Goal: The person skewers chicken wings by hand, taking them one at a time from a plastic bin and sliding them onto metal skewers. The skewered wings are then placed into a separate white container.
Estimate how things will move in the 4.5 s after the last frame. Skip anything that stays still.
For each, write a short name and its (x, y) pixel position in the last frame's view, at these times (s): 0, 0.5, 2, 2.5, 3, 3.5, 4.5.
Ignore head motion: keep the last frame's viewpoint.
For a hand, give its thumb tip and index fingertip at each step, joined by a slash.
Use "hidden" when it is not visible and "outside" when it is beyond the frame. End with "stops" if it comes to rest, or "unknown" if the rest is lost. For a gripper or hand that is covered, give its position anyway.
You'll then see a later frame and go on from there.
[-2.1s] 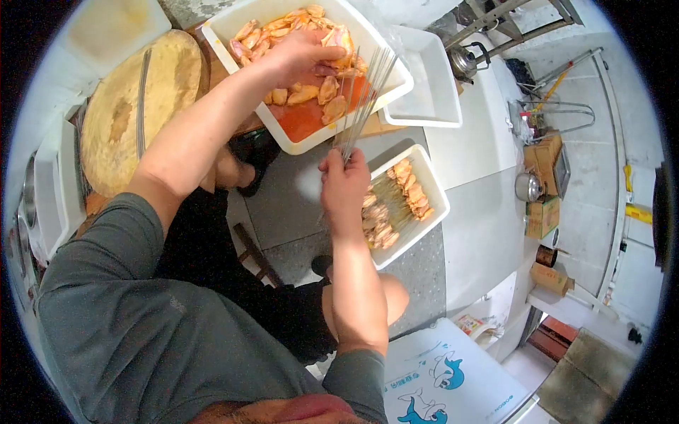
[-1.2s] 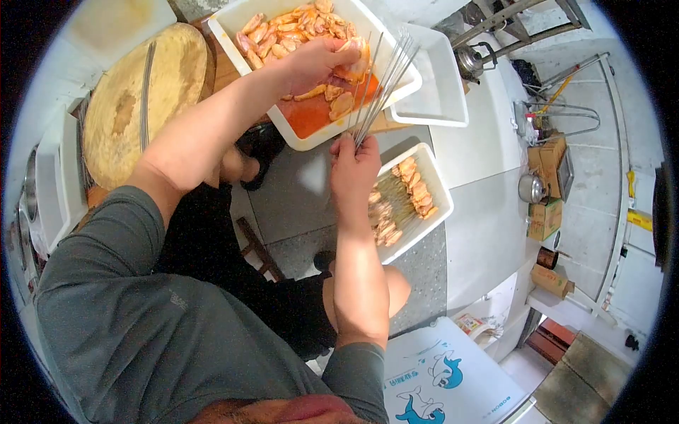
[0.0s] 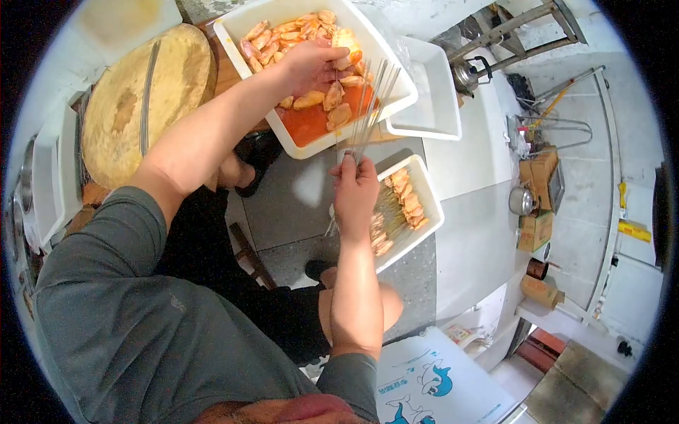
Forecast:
bunch of metal skewers: (356, 146) (358, 148) (366, 153) (364, 150) (357, 143) (355, 132) (352, 129)
marinated chicken wing: (346, 48) (348, 51) (345, 40) (348, 44) (348, 54) (346, 51) (350, 61)
right hand: (347, 159)/(342, 169) (344, 158)/(341, 161) (348, 161)/(346, 165) (345, 158)/(345, 162) (337, 149)/(338, 152) (333, 141)/(333, 145) (336, 127)/(337, 129)

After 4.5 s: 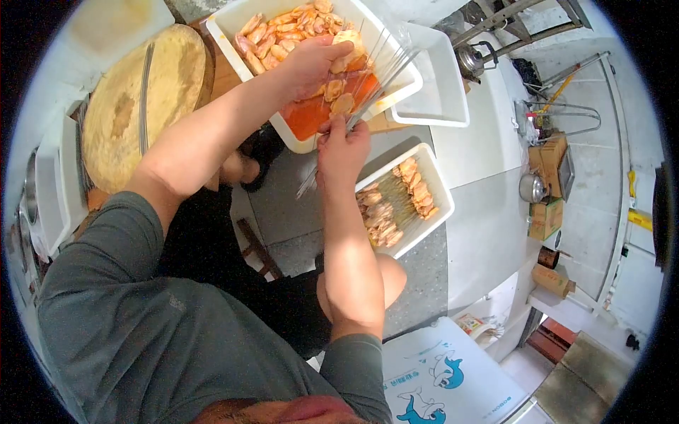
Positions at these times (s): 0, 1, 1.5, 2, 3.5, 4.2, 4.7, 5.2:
bunch of metal skewers: (354, 120) (353, 138) (356, 136) (378, 144) (435, 222) (375, 179) (366, 168) (360, 152)
marinated chicken wing: (349, 49) (330, 28) (332, 29) (370, 60) (429, 213) stops
marinated chicken wing: hidden hidden hidden hidden hidden (339, 48) (339, 37) (353, 54)
left hand: (352, 44)/(355, 49) (329, 21)/(337, 26) (334, 26)/(334, 27) (315, 63)/(302, 57) (304, 72)/(310, 62) (345, 56)/(334, 40) (341, 38)/(339, 32) (354, 49)/(353, 49)
right hand: (338, 118)/(339, 120) (339, 140)/(331, 147) (344, 134)/(337, 143) (358, 150)/(355, 155) (424, 223)/(419, 224) (359, 190)/(354, 188) (351, 177)/(347, 177) (343, 156)/(340, 159)

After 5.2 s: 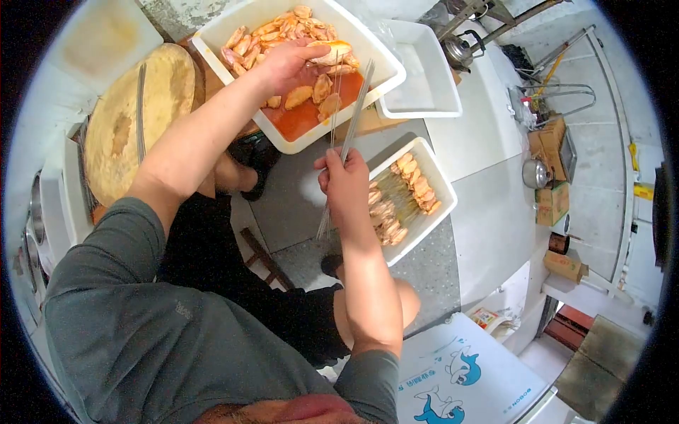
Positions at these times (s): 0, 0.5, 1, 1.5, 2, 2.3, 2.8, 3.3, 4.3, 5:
bunch of metal skewers: (347, 146) (351, 140) (350, 138) (353, 135) (349, 134) (351, 132) (352, 128) (350, 117) (357, 115) (354, 129)
marinated chicken wing: (330, 52) (326, 45) (323, 36) (320, 36) (316, 34) (321, 38) (328, 46) (338, 56) (334, 50) (317, 32)
left hand: (329, 47)/(330, 48) (325, 42)/(327, 44) (320, 35)/(319, 36) (320, 34)/(325, 34) (317, 29)/(320, 30) (322, 33)/(327, 37) (332, 45)/(338, 46) (342, 55)/(349, 56) (331, 46)/(333, 50) (321, 29)/(317, 36)
right hand: (330, 151)/(328, 155) (331, 145)/(333, 147) (330, 149)/(331, 148) (336, 147)/(334, 147) (332, 149)/(331, 152) (334, 149)/(332, 150) (334, 143)/(331, 145) (333, 124)/(330, 127) (341, 126)/(338, 130) (340, 144)/(336, 155)

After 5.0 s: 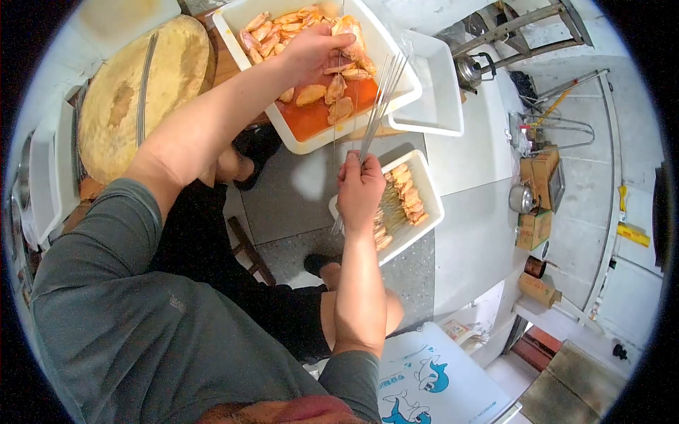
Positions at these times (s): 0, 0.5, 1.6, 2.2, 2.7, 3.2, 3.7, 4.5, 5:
bunch of metal skewers: (368, 141) (368, 141) (374, 144) (378, 133) (383, 131) (387, 127) (381, 123) (373, 121) (404, 176)
marinated chicken wing: (349, 37) (351, 35) (362, 37) (360, 32) (367, 43) (373, 57) (368, 51) (366, 62) (415, 123)
left hand: (354, 35)/(348, 40) (353, 35)/(350, 36) (364, 39)/(362, 37) (358, 30)/(361, 35) (364, 43)/(369, 48) (371, 60)/(371, 66) (367, 51)/(369, 56) (366, 62)/(361, 67) (357, 53)/(354, 59)
right hand: (353, 154)/(346, 164) (352, 154)/(345, 163) (357, 154)/(351, 168) (362, 144)/(357, 152) (365, 144)/(362, 150) (369, 139)/(364, 143) (364, 136)/(358, 143) (357, 125)/(351, 131) (394, 175)/(387, 174)

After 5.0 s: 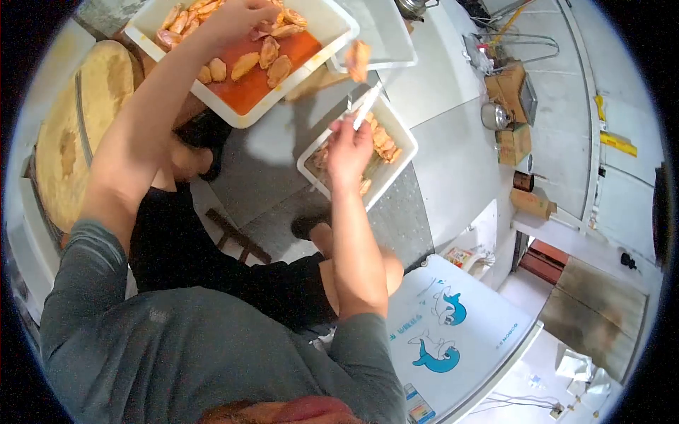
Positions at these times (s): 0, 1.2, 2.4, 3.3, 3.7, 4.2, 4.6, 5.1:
bunch of metal skewers: (360, 117) (392, 175) (268, 90) (289, 92) stops
marinated chicken wing: (358, 60) (388, 148) stops
left hand: (275, 9)/(275, 16) (293, 17)/(283, 20) (281, 1)/(279, 39) outside/(282, 25) outside/(281, 25) outside/(278, 29) outside/(276, 24) outside/(285, 22)
right hand: (349, 118)/(341, 120) (384, 173)/(381, 177) (254, 108)/(252, 104) unknown

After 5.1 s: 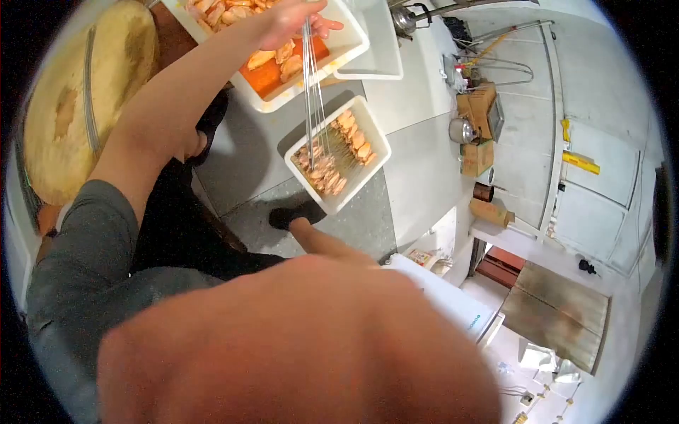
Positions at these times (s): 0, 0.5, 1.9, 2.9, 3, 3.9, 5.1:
bunch of metal skewers: (312, 90) (310, 74) (359, 108) (386, 111) (386, 109) (353, 112) (313, 98)
marinated chicken wing: hidden hidden hidden hidden hidden (278, 15) (307, 24)
left hand: (326, 6)/(326, 30) (325, 6)/(321, 37) (246, 8)/(233, 0) (266, 8)/(264, 5) (267, 6)/(262, 2) (288, 10)/(280, 10) (308, 25)/(313, 29)

